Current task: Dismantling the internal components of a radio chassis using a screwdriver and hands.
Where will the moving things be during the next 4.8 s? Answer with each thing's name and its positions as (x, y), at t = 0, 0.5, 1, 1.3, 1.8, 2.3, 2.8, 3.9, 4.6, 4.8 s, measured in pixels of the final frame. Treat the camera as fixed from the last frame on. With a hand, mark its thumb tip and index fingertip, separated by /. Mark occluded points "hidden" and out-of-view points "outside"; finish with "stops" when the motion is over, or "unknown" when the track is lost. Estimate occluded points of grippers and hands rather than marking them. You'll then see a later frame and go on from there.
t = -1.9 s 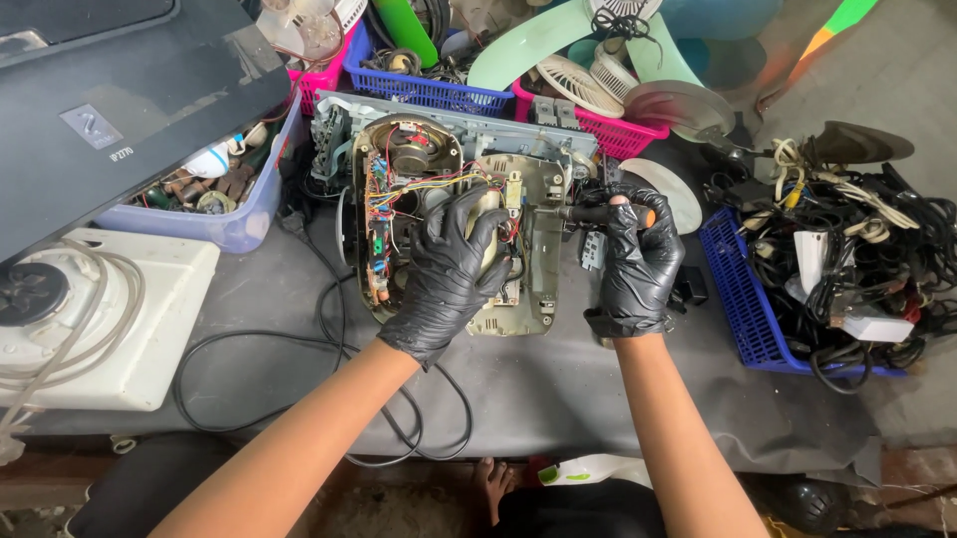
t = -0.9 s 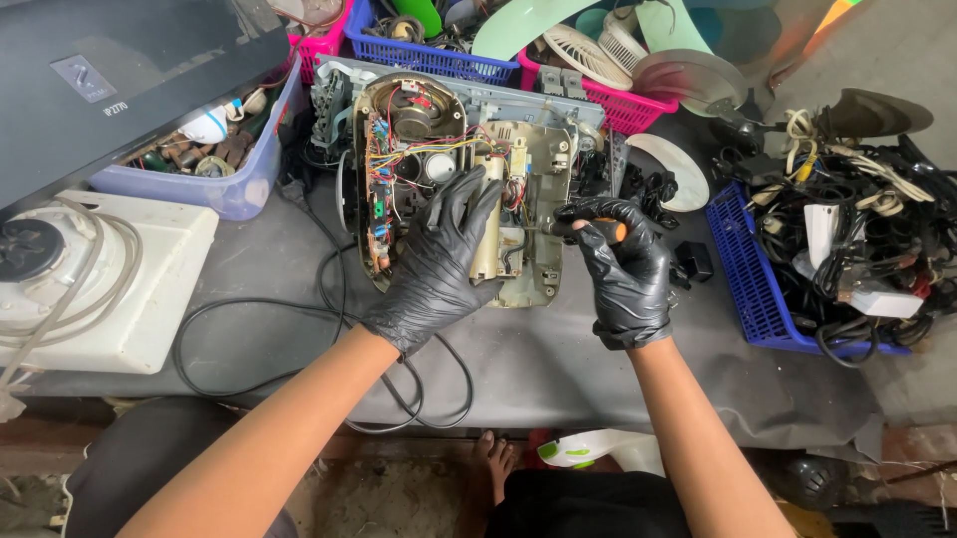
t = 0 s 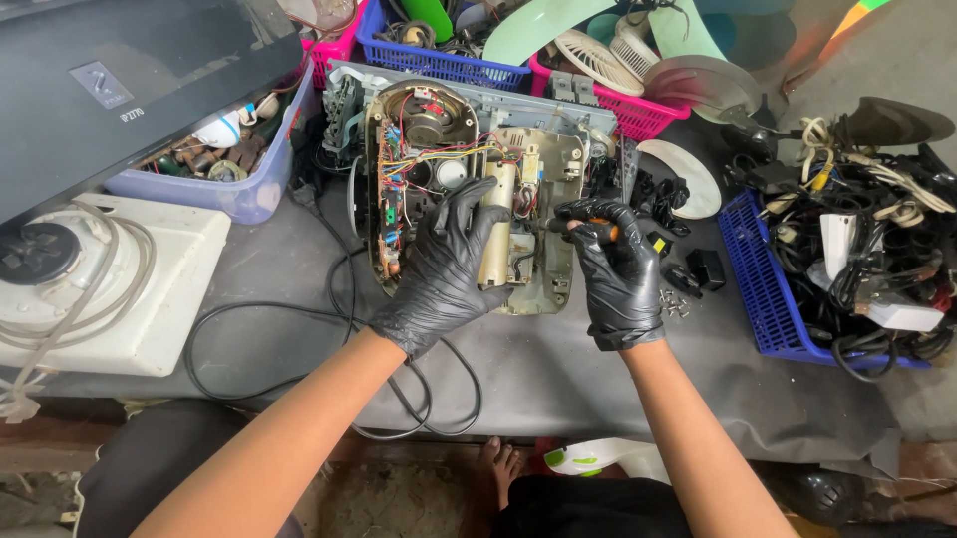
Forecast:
short black and orange screwdriver: (576, 229) (580, 225) (584, 241) (576, 237) (548, 231) (547, 225) (533, 223) (536, 214) (532, 214) (540, 213)
left hand: (503, 287)/(509, 212) (506, 286)/(522, 220) (509, 289)/(521, 214) (506, 286)/(520, 211) (506, 288)/(521, 201) (516, 282)/(488, 168) stops
right hand: (568, 218)/(577, 203) (568, 223)/(579, 206) (577, 234)/(593, 213) (558, 233)/(572, 212) (536, 228)/(544, 215) (537, 225)/(558, 228) (524, 225)/(534, 208) (534, 224)/(529, 199) (525, 224)/(533, 209) (522, 214)/(556, 205)

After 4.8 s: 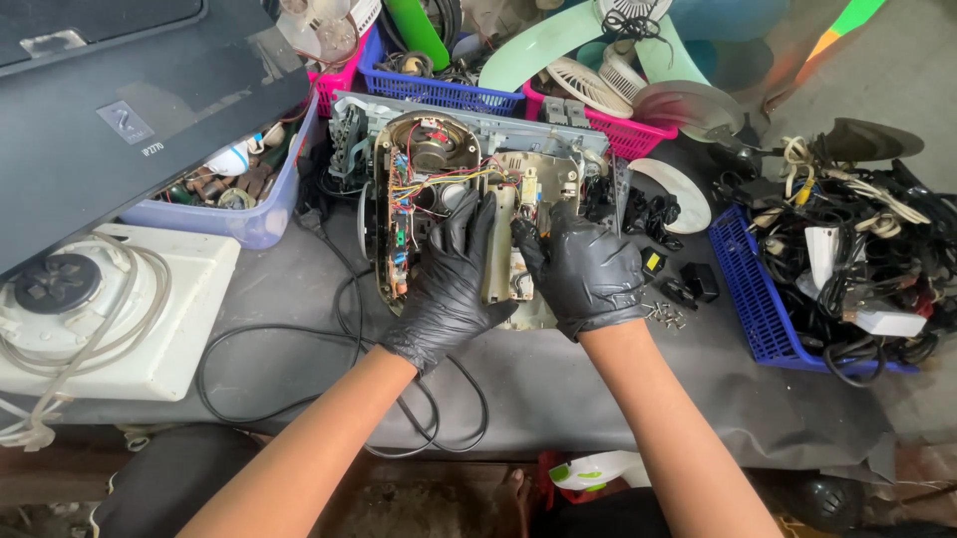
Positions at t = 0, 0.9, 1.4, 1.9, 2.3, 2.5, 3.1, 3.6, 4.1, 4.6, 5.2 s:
right hand: (522, 233)/(555, 223) (543, 240)/(546, 218) (533, 241)/(535, 217) (537, 242)/(536, 222) (536, 243)/(546, 222) (532, 248)/(533, 225) (536, 241)/(547, 211) (542, 242)/(546, 218) (545, 238)/(555, 210) (541, 242)/(549, 219) (537, 240)/(546, 210)

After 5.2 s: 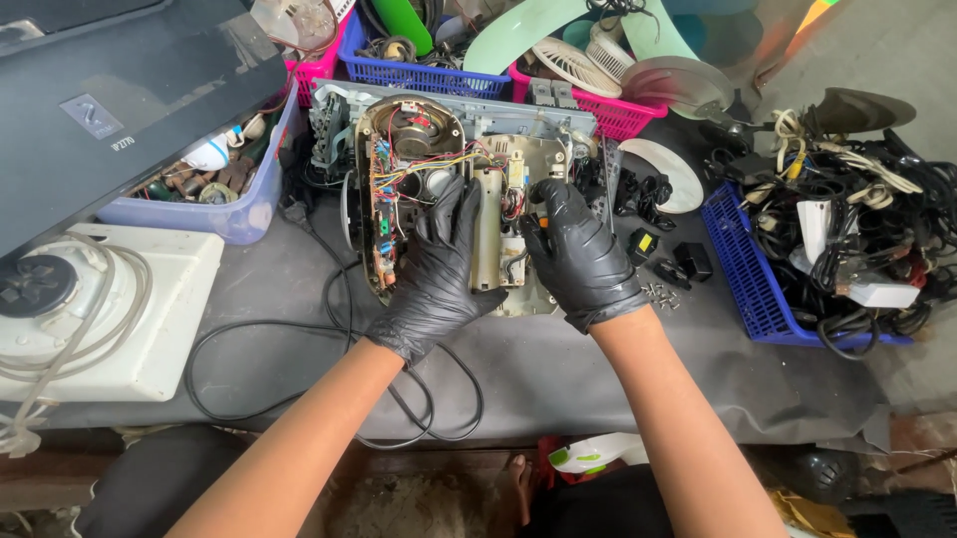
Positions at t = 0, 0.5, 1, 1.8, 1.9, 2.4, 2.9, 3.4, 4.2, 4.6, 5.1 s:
short black and orange screwdriver: (538, 220) (540, 218) (549, 227) (601, 217) (608, 194) (580, 265) (584, 281) stops
left hand: (503, 292)/(478, 182) (504, 291)/(477, 181) (504, 290)/(478, 181) (511, 293)/(481, 180) (514, 285)/(480, 177) (513, 260)/(479, 170) (513, 272)/(477, 168) (509, 271)/(475, 169) (504, 272)/(473, 172) stops
right hand: (524, 224)/(531, 193) (531, 219)/(535, 189) (535, 223)/(543, 199) (597, 211)/(612, 204) (618, 200)/(635, 200) (573, 265)/(581, 258) (580, 225)/(585, 223) (512, 236)/(507, 225) (495, 216)/(499, 221) (494, 212)/(501, 211) (503, 229)/(503, 221)

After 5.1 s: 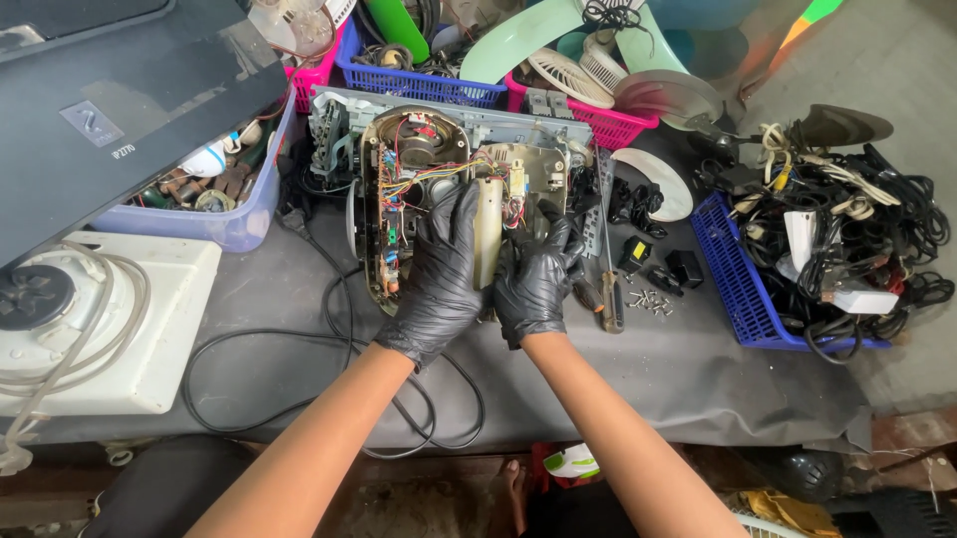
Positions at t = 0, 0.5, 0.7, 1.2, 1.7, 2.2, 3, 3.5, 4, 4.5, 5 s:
long screwdriver with clear handle: (609, 257) (609, 257) (609, 257) (609, 257) (609, 257) (641, 245) (675, 233) (670, 219) (623, 267) (640, 270) (692, 307)
right hand: (504, 236)/(503, 229) (504, 255)/(504, 231) (507, 250)/(505, 234) (569, 228)/(559, 215) (587, 252)/(590, 243) (592, 266)/(602, 259) (627, 225)/(614, 236) (629, 211)/(622, 208) (577, 246)/(567, 221) (579, 258)/(571, 244) (576, 261)/(563, 245)

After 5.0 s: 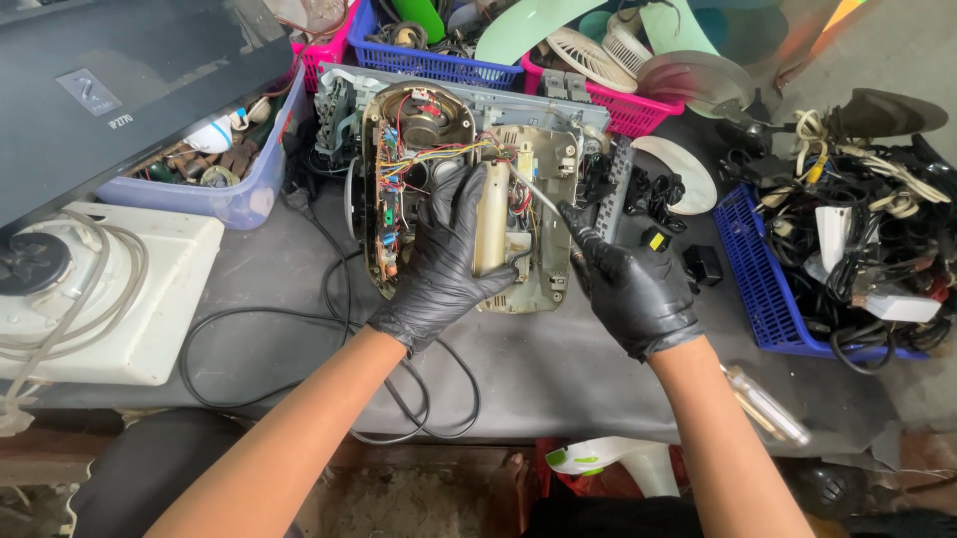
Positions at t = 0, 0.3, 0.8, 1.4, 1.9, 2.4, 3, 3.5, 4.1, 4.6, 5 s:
long screwdriver with clear handle: (643, 291) (654, 316) (676, 340) (677, 344) (711, 288) (719, 261) (732, 278) (682, 283) (644, 272) (662, 254) (663, 231)
left hand: (515, 270)/(488, 170) (514, 270)/(486, 167) (514, 272)/(485, 167) (513, 270)/(486, 164) (514, 272)/(486, 162) (513, 270)/(484, 162) (515, 271)/(486, 162) (517, 243)/(489, 202) (479, 213)/(485, 206) (505, 218)/(514, 217) (527, 238)/(531, 237)
right hand: (582, 252)/(569, 235) (584, 268)/(574, 262) (578, 285)/(571, 266) (581, 283)/(568, 261) (584, 262)/(565, 245) (573, 258)/(573, 249) (590, 259)/(575, 242) (571, 258)/(568, 254) (567, 252)/(565, 245) (638, 198)/(635, 174) (675, 155)/(659, 158)

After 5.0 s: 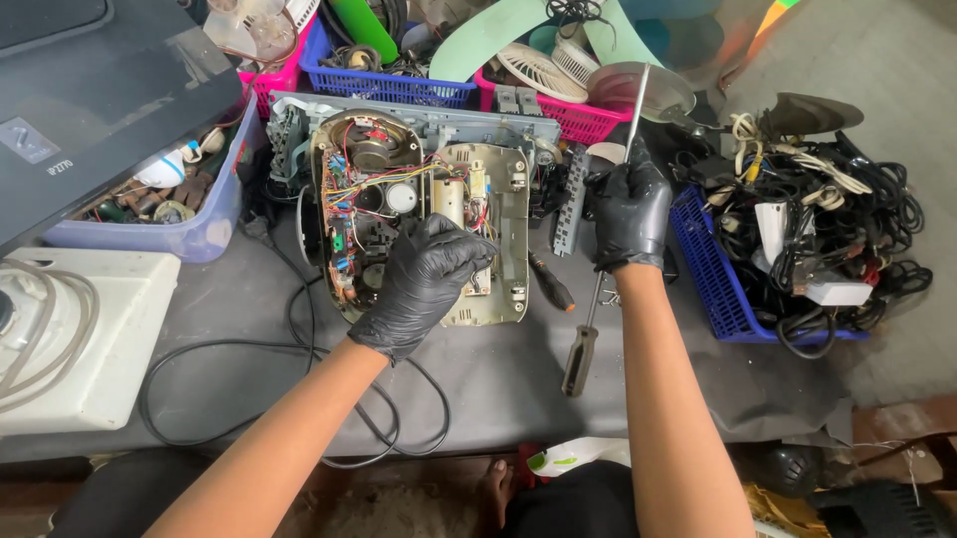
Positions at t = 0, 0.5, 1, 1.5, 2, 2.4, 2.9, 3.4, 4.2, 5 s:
short black and orange screwdriver: (550, 284) (550, 284) (550, 284) (550, 284) (550, 284) (550, 284) (550, 284) (550, 284) hidden (598, 210)
long screwdriver with clear handle: (610, 239) (557, 257) (509, 342) stops
small metal screw: hidden hidden hidden (479, 254) (494, 250) (596, 247) hidden hidden hidden hidden
left hand: (484, 253)/(488, 252) (484, 257)/(489, 248) (482, 261)/(484, 241) (467, 260)/(472, 234) (479, 264)/(479, 229) (580, 288)/(593, 247) (607, 334)/(622, 284) (605, 330)/(618, 282) (580, 293)/(588, 264) (471, 247)/(447, 221)
right hand: (620, 164)/(606, 167) (554, 194)/(568, 173) (569, 216)/(563, 199) (482, 263)/(482, 268) (492, 257)/(495, 263) (589, 248)/(596, 248) (622, 303)/(618, 288) (618, 293)/(614, 282) (554, 282)/(554, 264) (630, 191)/(636, 192)

